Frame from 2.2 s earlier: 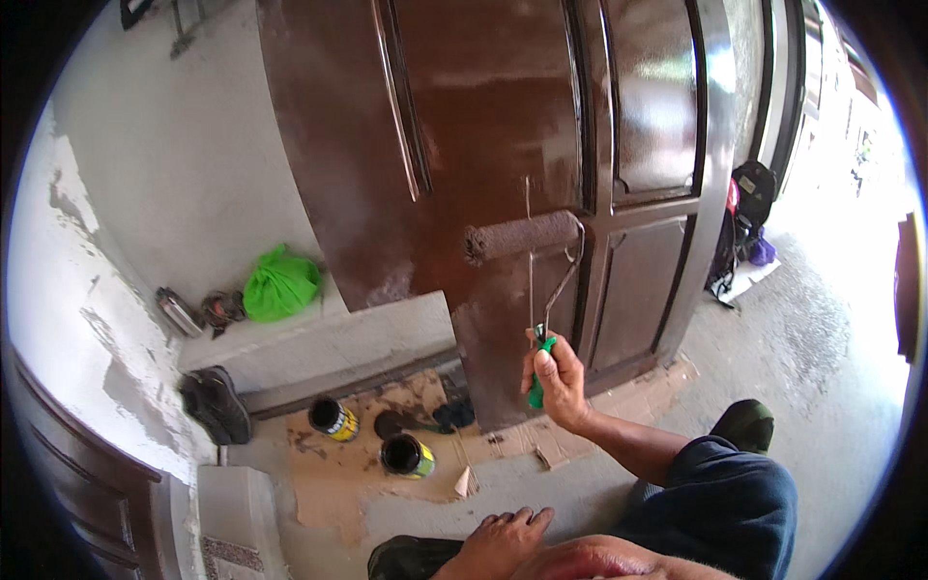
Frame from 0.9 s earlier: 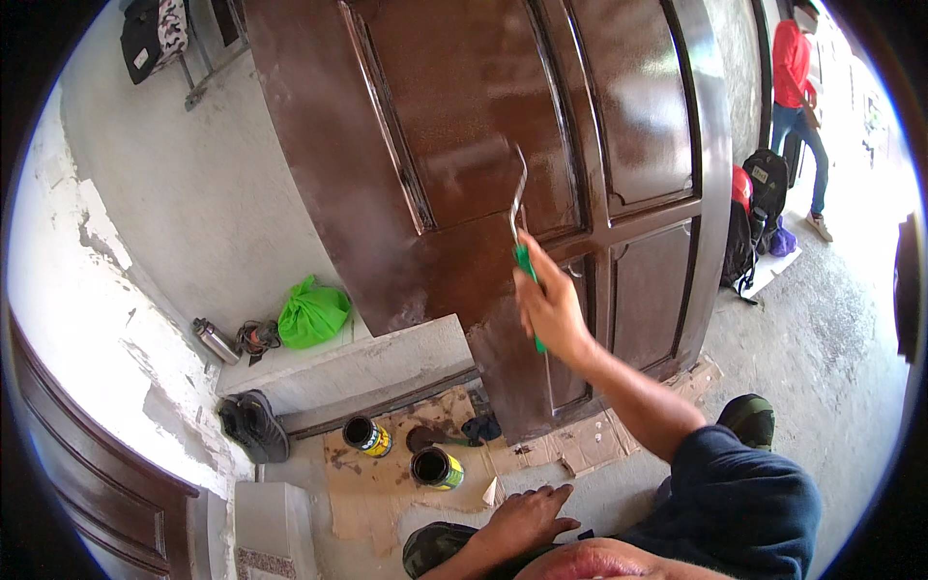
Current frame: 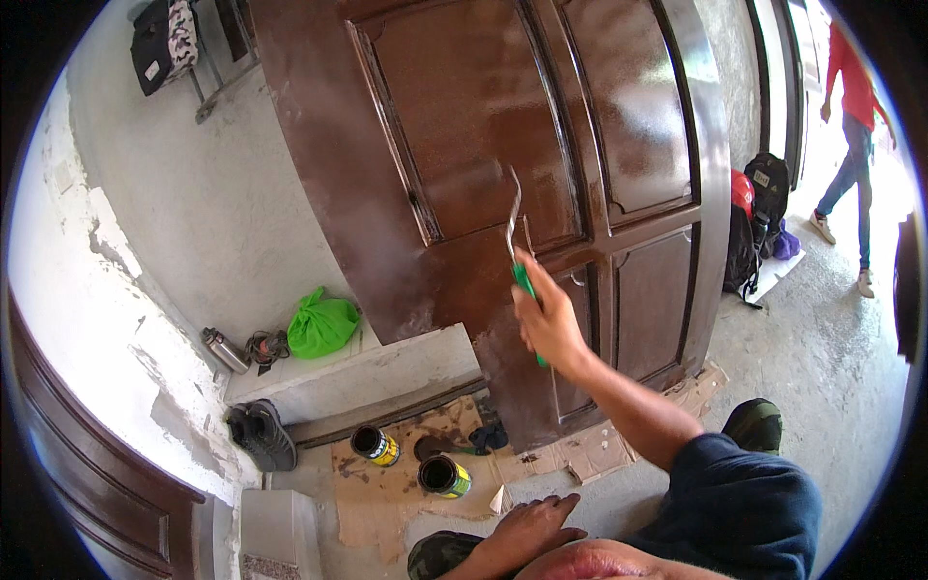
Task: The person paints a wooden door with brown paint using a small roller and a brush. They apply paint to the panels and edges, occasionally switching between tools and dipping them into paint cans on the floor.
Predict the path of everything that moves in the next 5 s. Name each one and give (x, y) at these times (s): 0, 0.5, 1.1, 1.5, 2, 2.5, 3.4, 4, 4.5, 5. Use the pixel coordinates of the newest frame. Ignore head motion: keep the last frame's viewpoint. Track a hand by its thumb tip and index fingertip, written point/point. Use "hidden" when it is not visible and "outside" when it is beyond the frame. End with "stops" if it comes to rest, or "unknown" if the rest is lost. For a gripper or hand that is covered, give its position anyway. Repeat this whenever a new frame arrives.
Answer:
small paint roller with green handle: (512, 249) (527, 170) (482, 120) (516, 243) (524, 270) (466, 56) (526, 66) (547, 167) (549, 131) (653, 192)
left hand: (579, 532)/(572, 496) (579, 521)/(569, 487) (579, 519)/(571, 484) (584, 524)/(574, 490) (589, 522)/(580, 488) (585, 522)/(577, 484) (594, 520)/(584, 483) (592, 519)/(585, 486) (594, 517)/(585, 481) (602, 521)/(593, 483)
right hand: (517, 292)/(518, 258) (528, 220)/(535, 184) (486, 164)/(486, 129) (520, 284)/(523, 246) (525, 310)/(527, 274) (468, 94)/(474, 68) (529, 99)/(533, 75) (550, 203)/(554, 175) (548, 168)/(551, 138) (682, 228)/(671, 203)

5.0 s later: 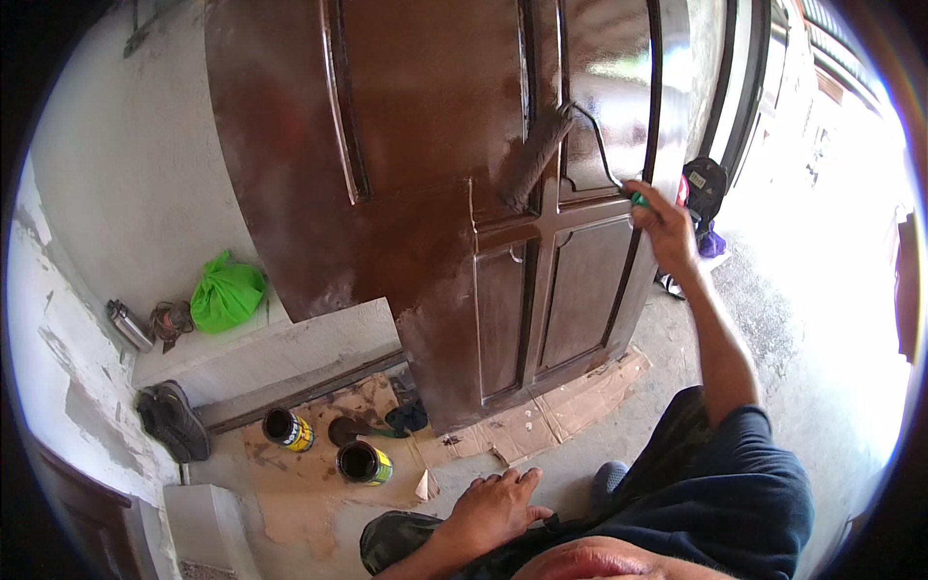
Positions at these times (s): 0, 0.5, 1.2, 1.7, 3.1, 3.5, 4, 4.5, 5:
small paint roller with green handle: (609, 174) (559, 152) (646, 90) (542, 91) (545, 117) (514, 20) (570, 271) (570, 283) (605, 258)
left hand: (549, 513)/(532, 473) (550, 509)/(533, 476) (547, 509)/(531, 474) (546, 509)/(529, 472) (516, 481)/(498, 452) (501, 488)/(479, 463) (495, 487)/(471, 467) (517, 460)/(500, 457) (549, 489)/(532, 481)
right hand: (635, 215)/(626, 188) (611, 166)/(589, 147) (642, 129)/(639, 101) (539, 128)/(537, 108) (551, 175)/(544, 141) (509, 69)/(507, 49) (571, 317)/(560, 284) (590, 331)/(573, 333) (614, 305)/(600, 306)

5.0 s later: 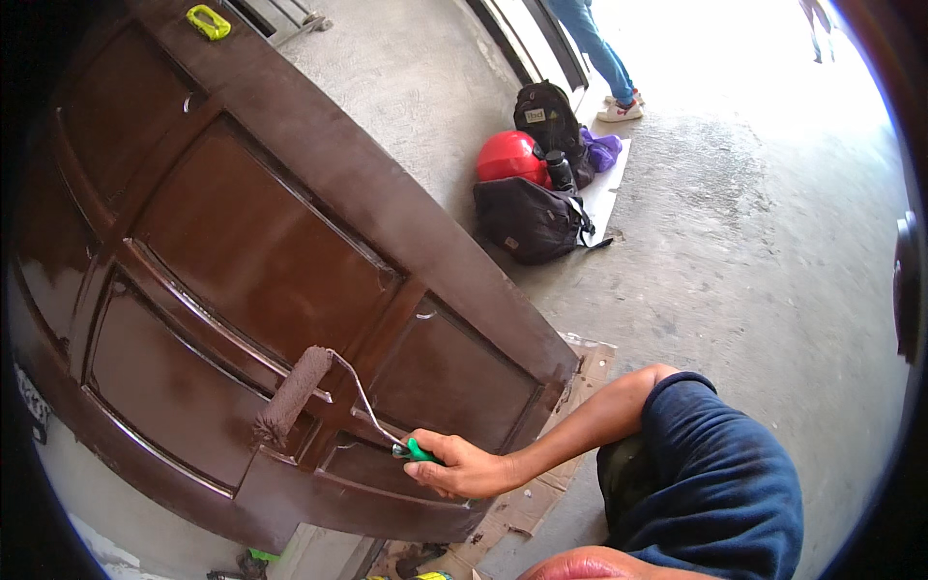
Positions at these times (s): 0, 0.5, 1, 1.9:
small paint roller with green handle: (377, 426) (389, 402) (387, 374) (227, 243)
left hand: (533, 568)/(523, 562) outside outside outside
right hand: (406, 467)/(408, 463) (400, 447)/(397, 440) (386, 421)/(379, 403) (233, 271)/(236, 240)

